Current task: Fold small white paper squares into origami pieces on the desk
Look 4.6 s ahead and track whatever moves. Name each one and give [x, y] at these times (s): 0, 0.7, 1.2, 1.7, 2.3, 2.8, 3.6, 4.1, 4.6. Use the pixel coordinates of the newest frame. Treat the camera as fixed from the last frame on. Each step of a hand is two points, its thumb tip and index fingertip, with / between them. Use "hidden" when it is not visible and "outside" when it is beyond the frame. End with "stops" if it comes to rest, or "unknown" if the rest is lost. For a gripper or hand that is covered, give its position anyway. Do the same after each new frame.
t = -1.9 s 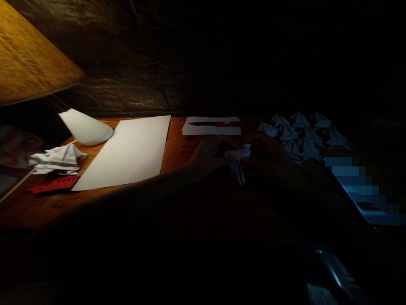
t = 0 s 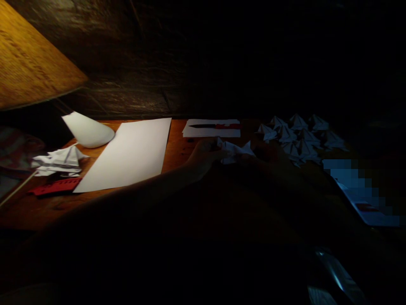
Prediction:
white folded origami piece: [233, 152] [239, 177] [240, 175] [234, 173] [234, 173] [233, 174] [232, 171] stops
left hand: [232, 154]/[226, 151] [230, 175]/[244, 174] [230, 177]/[243, 170] [230, 176]/[239, 170] [228, 180]/[239, 173] [228, 179]/[237, 175] [225, 178]/[234, 172] [225, 179]/[233, 178] [223, 178]/[229, 181]
right hand: [240, 155]/[245, 156] [246, 158]/[244, 142] [252, 160]/[249, 158] [247, 169]/[236, 160] [247, 173]/[236, 165] [246, 174]/[241, 175] [246, 177]/[234, 166] [245, 177]/[233, 175] [246, 177]/[237, 175]

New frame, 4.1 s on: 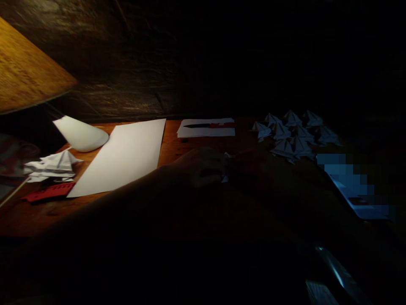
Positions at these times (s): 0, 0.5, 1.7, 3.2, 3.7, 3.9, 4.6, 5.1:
left hand: [220, 178]/[227, 177] [217, 178]/[224, 180] [219, 181]/[223, 177] [217, 165]/[230, 161] [217, 163]/[230, 158] [217, 162]/[229, 157] stops
right hand: [239, 175]/[228, 174] [240, 175]/[232, 174] [249, 175]/[238, 177] [250, 168]/[238, 172] [250, 169]/[237, 168] [250, 167]/[238, 167] [251, 167]/[242, 170] [251, 167]/[242, 170]

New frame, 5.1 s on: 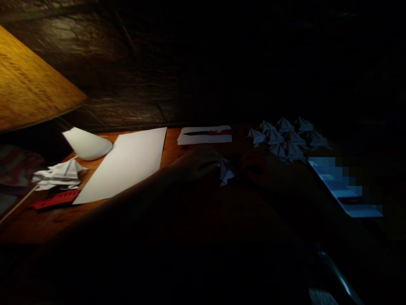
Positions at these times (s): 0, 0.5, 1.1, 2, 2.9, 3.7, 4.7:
left hand: [215, 167]/[224, 163] [214, 167]/[222, 166] [214, 168]/[221, 167] [216, 174]/[230, 171] [218, 178]/[229, 177] [219, 172]/[224, 171] [215, 170]/[223, 170]
right hand: [247, 171]/[239, 175] [248, 172]/[240, 175] [247, 171]/[239, 174] [248, 174]/[241, 177] [243, 174]/[238, 175] [237, 180]/[228, 179] [238, 178]/[228, 180]

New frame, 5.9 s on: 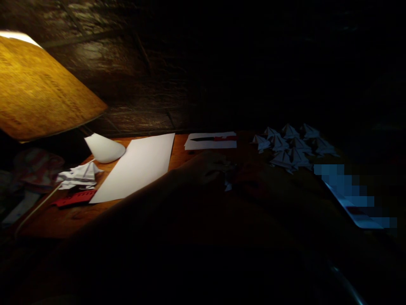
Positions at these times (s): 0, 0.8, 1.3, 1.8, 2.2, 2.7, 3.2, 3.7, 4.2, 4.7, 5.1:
left hand: [217, 173]/[232, 171] [218, 173]/[235, 169] [221, 181]/[232, 185] [227, 183]/[232, 182] [232, 189]/[230, 179] [227, 175]/[228, 175] [228, 179]/[230, 171] [225, 177]/[228, 174] stops
right hand: [244, 183]/[232, 183] [248, 182]/[243, 185] [250, 179]/[241, 182] [248, 180]/[243, 180] [237, 177]/[237, 173] [235, 185]/[232, 169] [237, 173]/[234, 167] [237, 177]/[232, 170] [236, 179]/[235, 172] stops

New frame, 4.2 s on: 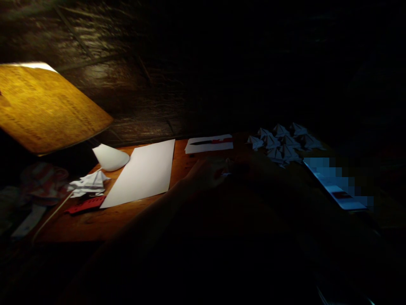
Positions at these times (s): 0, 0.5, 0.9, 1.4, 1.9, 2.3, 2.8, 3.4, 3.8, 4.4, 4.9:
white folded origami piece: [226, 171] [226, 171] [227, 171] [227, 169] [230, 161] [227, 159] [226, 162] stops
left hand: [224, 176]/[225, 173] [225, 176]/[227, 173] [225, 175]/[226, 173] [225, 173]/[227, 171] [224, 161]/[224, 160] [225, 159]/[221, 155] [227, 163]/[223, 161] [228, 168]/[221, 166] [226, 159]/[223, 157] [225, 160]/[220, 165] [226, 160]/[222, 162]
right hand: [234, 177]/[233, 171] [234, 175]/[230, 170] [234, 175]/[231, 171] [233, 173]/[230, 169] [232, 168]/[230, 164] [229, 174]/[230, 175] [226, 172]/[235, 179] [227, 176]/[239, 182] [227, 170]/[236, 178] [228, 175]/[233, 180] [227, 175]/[226, 175]

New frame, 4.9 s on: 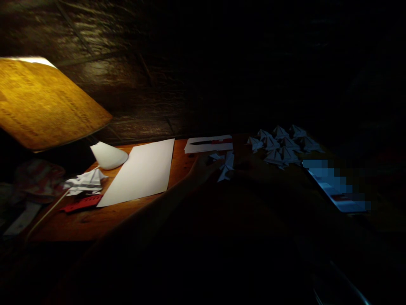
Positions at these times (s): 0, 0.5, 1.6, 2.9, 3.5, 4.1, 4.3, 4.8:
left hand: [226, 160]/[221, 163] [226, 160]/[223, 160] [226, 160]/[222, 163] [226, 161]/[222, 164] [229, 164]/[227, 162] [229, 165]/[228, 163] stops
right hand: [227, 176]/[225, 176] [230, 173]/[226, 171] [230, 172]/[225, 171] [230, 171]/[224, 170] [234, 164]/[230, 161] stops

